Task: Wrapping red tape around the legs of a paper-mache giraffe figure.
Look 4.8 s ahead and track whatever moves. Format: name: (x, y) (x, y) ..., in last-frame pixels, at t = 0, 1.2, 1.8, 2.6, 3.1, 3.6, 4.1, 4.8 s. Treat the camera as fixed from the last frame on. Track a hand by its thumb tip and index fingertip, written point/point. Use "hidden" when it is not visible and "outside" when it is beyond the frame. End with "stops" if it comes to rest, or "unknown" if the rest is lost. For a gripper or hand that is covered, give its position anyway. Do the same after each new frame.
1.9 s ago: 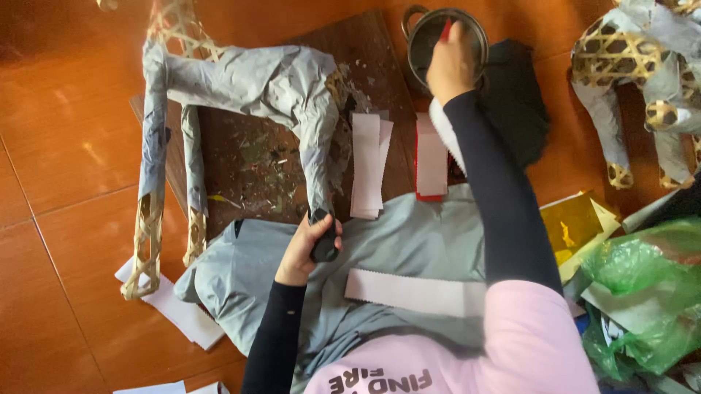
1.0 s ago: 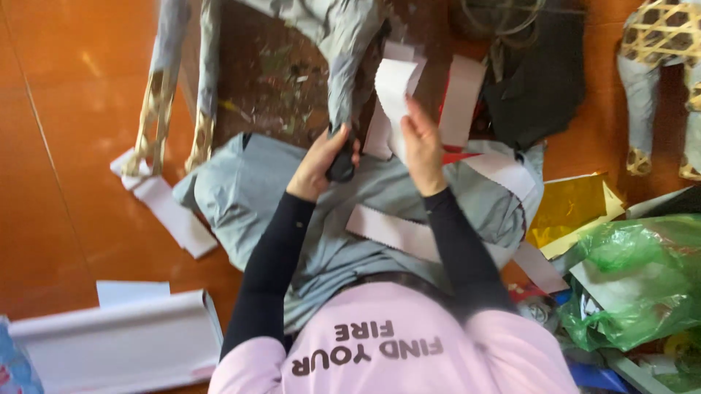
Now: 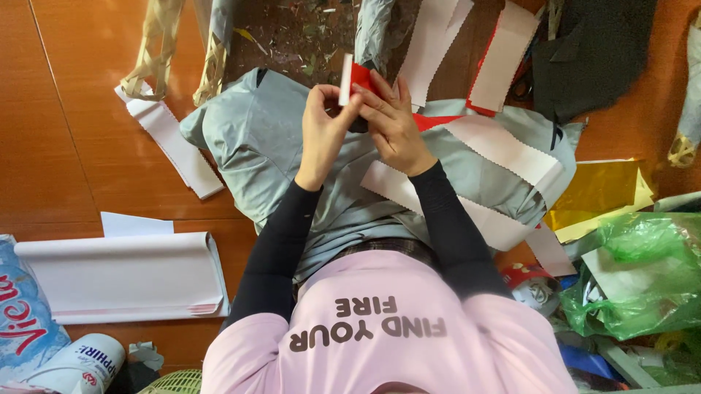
paper-mache giraffe figure on a bamboo frame: (372, 24) (372, 24) (372, 24) (372, 24) (385, 37) (391, 26) (393, 39) (398, 13)
long red tape strip with white back: (438, 121) (439, 91) (441, 99) (437, 100) (435, 104) (437, 110) (447, 137) (422, 41)
left hand: (354, 96)/(343, 95) (323, 100)/(332, 100) (328, 94)/(326, 69) (337, 99)/(343, 75) (378, 116)/(365, 81) (381, 109)/(369, 87) (364, 98)/(372, 86) (336, 117)/(349, 126)
right hand: (375, 126)/(353, 104) (395, 95)/(395, 112) (401, 90)/(397, 85) (408, 90)/(399, 81) (407, 92)/(396, 83) (408, 133)/(396, 147) (380, 72)/(365, 76) (381, 69)/(359, 58)

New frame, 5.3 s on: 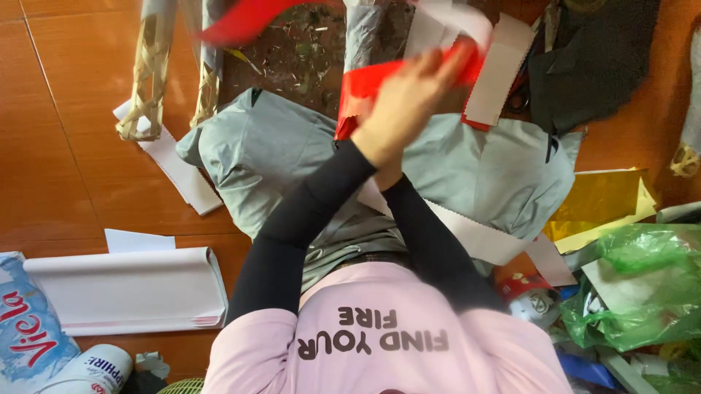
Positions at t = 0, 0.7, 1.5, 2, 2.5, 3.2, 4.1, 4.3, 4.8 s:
paper-mache giraffe figure on a bamboo frame: (361, 31) (367, 28) outside outside outside outside outside outside outside
long red tape strip with white back: (422, 66) (444, 87) (309, 57) (421, 87) (421, 90) outside (396, 59) (388, 63) (361, 73)
left hand: (426, 86)/(459, 46) (371, 107)/(350, 81) (292, 37)/(235, 13) (373, 75)/(358, 26) (378, 97)/(343, 53) (373, 13)/outside (372, 57)/(374, 57) (377, 70)/(374, 68) (370, 85)/(342, 29)
right hand: (367, 109)/(379, 93) (386, 100)/(375, 102) (363, 82)/(374, 60) (400, 78)/(398, 64) (397, 92)/(390, 94) (348, 76)/(393, 33) (380, 120)/(367, 103) (348, 126)/(360, 94) (357, 31)/(352, 49)

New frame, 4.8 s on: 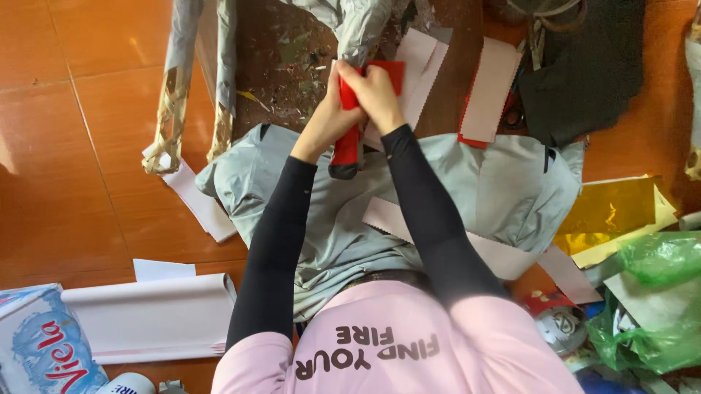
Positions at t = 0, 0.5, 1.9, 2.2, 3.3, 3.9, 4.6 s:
paper-mache giraffe figure on a bamboo frame: (359, 20) (355, 3) outside outside outside outside outside
long red tape strip with white back: (356, 96) (346, 102) (373, 74) (375, 74) (374, 69) (376, 102) (365, 94)
left hand: (364, 107)/(335, 59) (335, 53)/(269, 16) (396, 44)/(394, 38) (399, 52)/(379, 47) (385, 75)/(356, 34) (388, 85)/(358, 35) (334, 19)/(342, 12)
right hand: (348, 60)/(346, 76) (356, 60)/(342, 71) (362, 128)/(366, 104) (365, 119)/(365, 94) (462, 67)/(465, 62) (379, 16)/(386, 57) (378, 19)/(370, 32)

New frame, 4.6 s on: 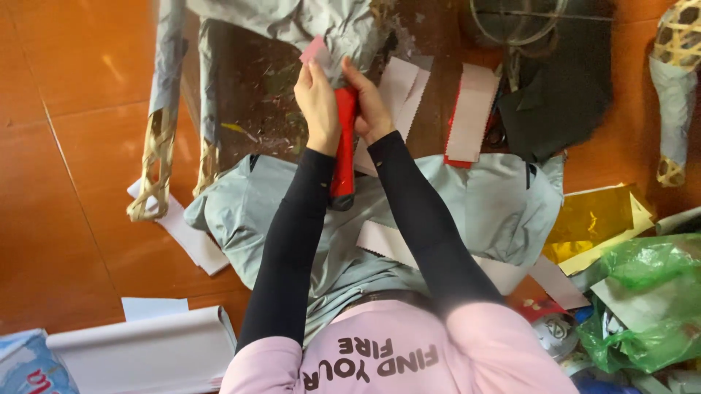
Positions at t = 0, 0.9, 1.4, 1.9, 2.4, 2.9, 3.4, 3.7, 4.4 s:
paper-mache giraffe figure on a bamboo frame: (312, 22) (296, 14) (296, 14) (296, 14) (296, 14) (296, 14) (296, 14) (311, 17) (308, 12)
long red tape strip with white back: (345, 126) (333, 125) (359, 127) (358, 126) (360, 127) (358, 125) (361, 120) (362, 107) (360, 102)
thin wooden glue stick: (515, 27) (494, 51) (354, 88) (350, 100) (352, 86) (530, 25) stops
left hand: (311, 60)/(319, 53) (310, 64)/(321, 50) (320, 66)/(329, 49) (337, 94)/(324, 47) (340, 92)/(329, 45) (312, 58)/(351, 42) (304, 57)/(352, 39) (372, 101)/(347, 78) (361, 109)/(343, 76)
right hand: (352, 59)/(346, 70) (507, 82)/(501, 69) (402, 125)/(389, 105) (413, 134)/(393, 108) (413, 129)/(390, 105) (421, 61)/(428, 50) (349, 58)/(364, 52) (362, 50)/(371, 51) (373, 44)/(387, 33)

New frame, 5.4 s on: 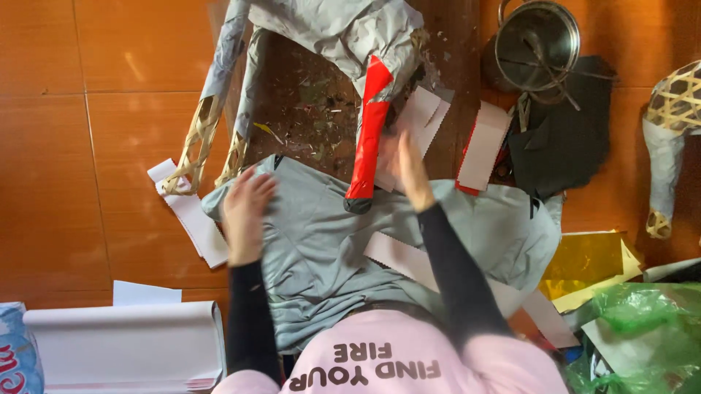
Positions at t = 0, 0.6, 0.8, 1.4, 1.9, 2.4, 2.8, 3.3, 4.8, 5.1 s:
paper-mache giraffe figure on a bamboo frame: (345, 27) (423, 63) (460, 80) outside stops
long red tape strip with white back: (370, 126) (438, 75) (473, 93) (468, 72) stops
black paper square: (553, 151) (553, 151) (553, 151) (550, 148) (554, 136) (553, 142) (413, 196) (374, 226) (333, 190) (325, 175)
left hand: (249, 181)/(250, 167) (257, 120)/(250, 100) (305, 154)/(300, 136) (364, 221)/(369, 222) (371, 216)/(374, 219) (373, 211)/(378, 214) (375, 207)/(382, 191) (358, 212)/(367, 209) (304, 179)/(323, 177) (304, 169)/(321, 165)
right hand: (407, 133)/(395, 122) (455, 101)/(458, 81) (505, 123)/(491, 102) (525, 151)/(532, 150) (551, 149)/(582, 142) (585, 143)/(593, 140) (393, 226)/(389, 212) (400, 208)/(400, 184) (377, 185)/(383, 156) (358, 223)/(356, 188)

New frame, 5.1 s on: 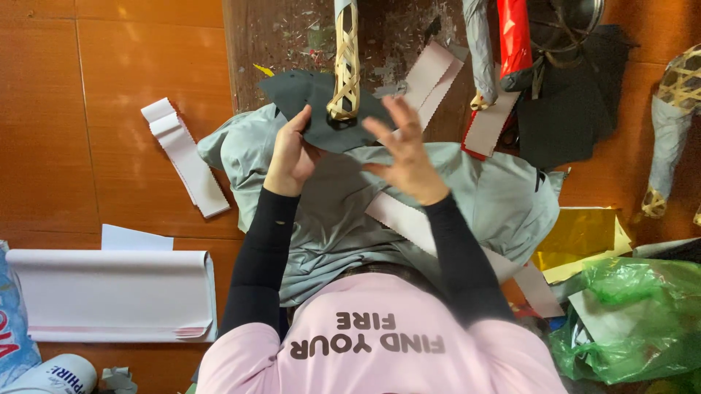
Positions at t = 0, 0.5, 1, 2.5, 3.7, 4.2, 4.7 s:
paper-mache giraffe figure on a bamboo frame: (346, 33) (345, 23) (340, 46) (342, 70) (331, 35) outside outside
black paper square: (329, 115) (330, 98) (349, 119) (346, 140) (332, 134) (327, 138) (327, 127)
second red tape strip with white back: (490, 124) (490, 124) (490, 124) (490, 124) (427, 179) (525, 141) (544, 77)
left hand: (305, 107)/(324, 105) (338, 110)/(323, 96) (346, 92)/(322, 75) (352, 116)/(359, 117) (345, 116)/(349, 119) (341, 120)/(346, 117) (342, 108)/(341, 110)
right hand: (363, 168)/(366, 125) (357, 86)/(367, 86) (351, 96)/(360, 92) (355, 125)/(368, 114) (452, 185)/(451, 168) (559, 122)/(558, 118) (550, 41)/(560, 45)

